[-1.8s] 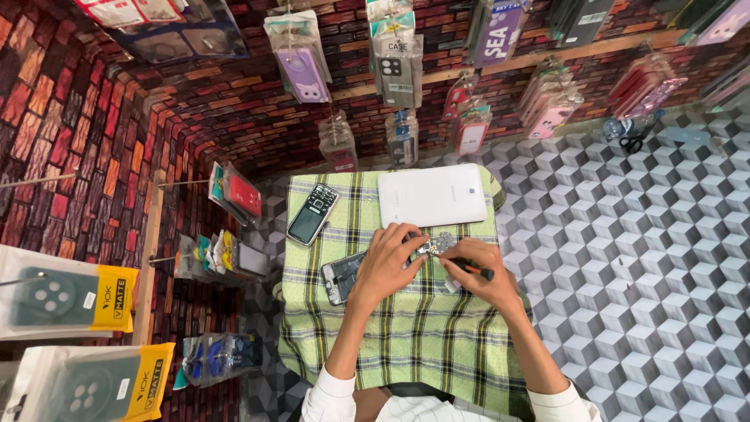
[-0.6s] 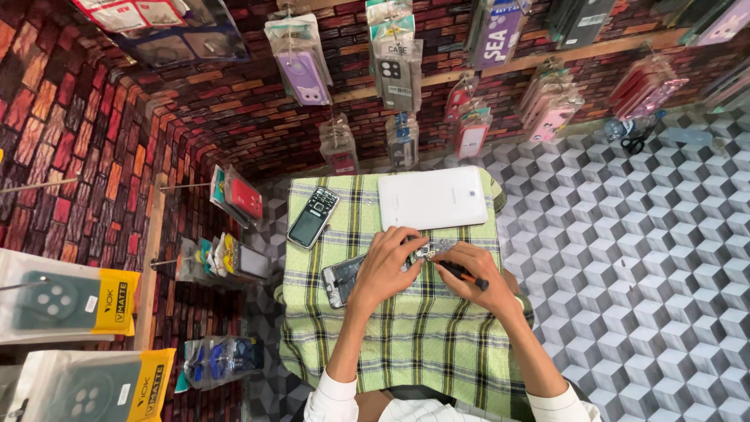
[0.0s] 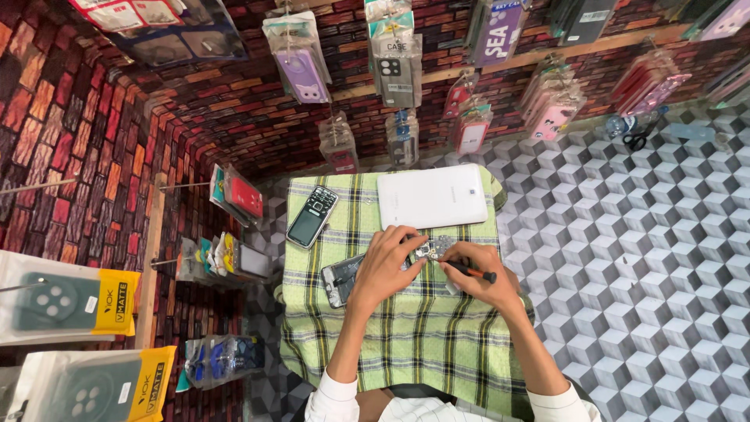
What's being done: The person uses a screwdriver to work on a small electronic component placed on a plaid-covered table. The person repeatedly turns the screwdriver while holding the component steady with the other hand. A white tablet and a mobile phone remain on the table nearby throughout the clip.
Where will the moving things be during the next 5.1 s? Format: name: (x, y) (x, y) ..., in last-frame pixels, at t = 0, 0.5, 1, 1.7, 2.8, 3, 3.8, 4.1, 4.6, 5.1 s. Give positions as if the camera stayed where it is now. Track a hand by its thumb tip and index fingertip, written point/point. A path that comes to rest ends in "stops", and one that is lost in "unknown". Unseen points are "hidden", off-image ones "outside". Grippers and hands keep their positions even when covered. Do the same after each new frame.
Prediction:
black and orange screwdriver: (468, 268) (472, 266) (471, 264) (469, 267) (463, 269) (467, 265) (452, 252) (478, 261) (469, 258) (459, 269)
left hand: (423, 262)/(424, 239) (424, 263)/(427, 239) (425, 263)/(427, 237) (416, 252)/(420, 243) (413, 253)/(418, 242) (408, 255)/(419, 242) (411, 252)/(421, 238) (419, 251)/(421, 230) (425, 252)/(413, 211) (427, 263)/(425, 221)
right hand: (443, 264)/(446, 262) (449, 263)/(445, 253) (449, 258)/(447, 253) (446, 262)/(444, 254) (443, 264)/(439, 257) (444, 255)/(443, 262) (435, 245)/(445, 255) (451, 252)/(446, 244) (440, 244)/(444, 237) (429, 266)/(433, 255)

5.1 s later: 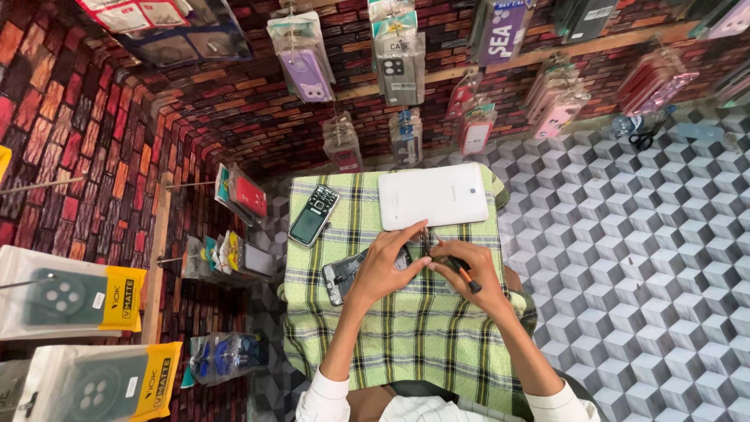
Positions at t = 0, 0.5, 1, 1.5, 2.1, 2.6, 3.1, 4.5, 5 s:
black and orange screwdriver: (459, 268) (493, 256) (481, 258) (487, 266) (486, 268) (485, 273) (485, 273) (477, 264) (471, 262)
left hand: (428, 263)/(426, 221) (427, 269)/(442, 236) (428, 266)/(429, 240) (417, 255)/(429, 245) (417, 256)/(430, 246) (415, 256)/(429, 246) (415, 256)/(430, 245) (429, 266)/(426, 232) (425, 262)/(424, 241)
right hand: (429, 266)/(433, 254) (478, 236)/(461, 239) (457, 243)/(454, 244) (464, 253)/(463, 259) (460, 257)/(461, 264) (457, 260)/(457, 263) (457, 260)/(459, 263) (451, 252)/(453, 243) (454, 247)/(454, 249)

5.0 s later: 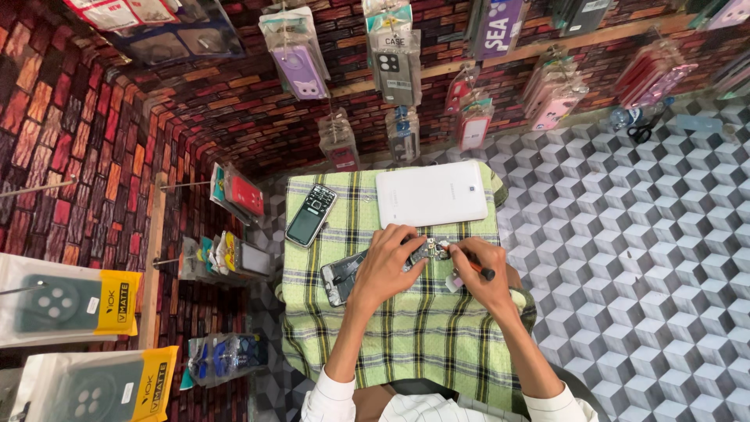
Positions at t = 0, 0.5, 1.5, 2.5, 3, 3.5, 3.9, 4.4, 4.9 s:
black and orange screwdriver: (471, 261) (465, 262) (460, 266) (447, 271) (456, 268) (465, 265) stops
right hand: (454, 246)/(454, 249) (448, 248)/(447, 243) (443, 256)/(442, 252) (433, 259)/(438, 256) (431, 260)/(436, 250) (452, 253)/(448, 248) (448, 251)/(450, 253) (455, 249)/(453, 254) (452, 254)/(455, 257)

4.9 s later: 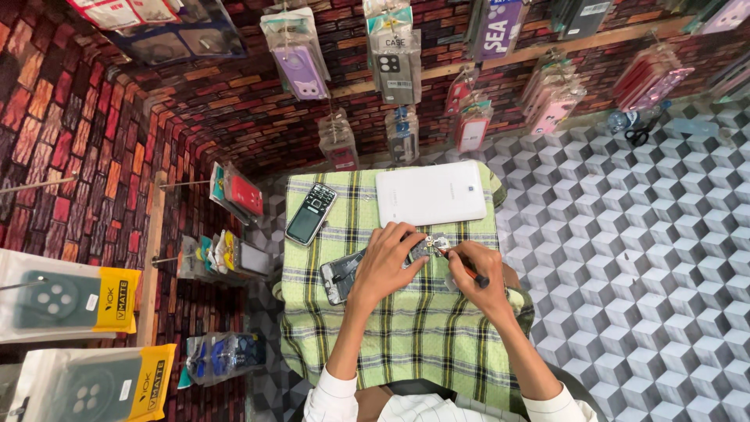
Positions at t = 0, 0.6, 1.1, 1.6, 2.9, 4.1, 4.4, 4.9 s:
black and orange screwdriver: (465, 265) (457, 269) (449, 276) (463, 266) stops
right hand: (452, 254)/(454, 257) (446, 258)/(448, 259) (439, 262)/(439, 257) (450, 254)/(454, 257) (447, 258)/(450, 259) (445, 255)/(446, 256) (445, 255)/(448, 256) (446, 258)/(449, 250)

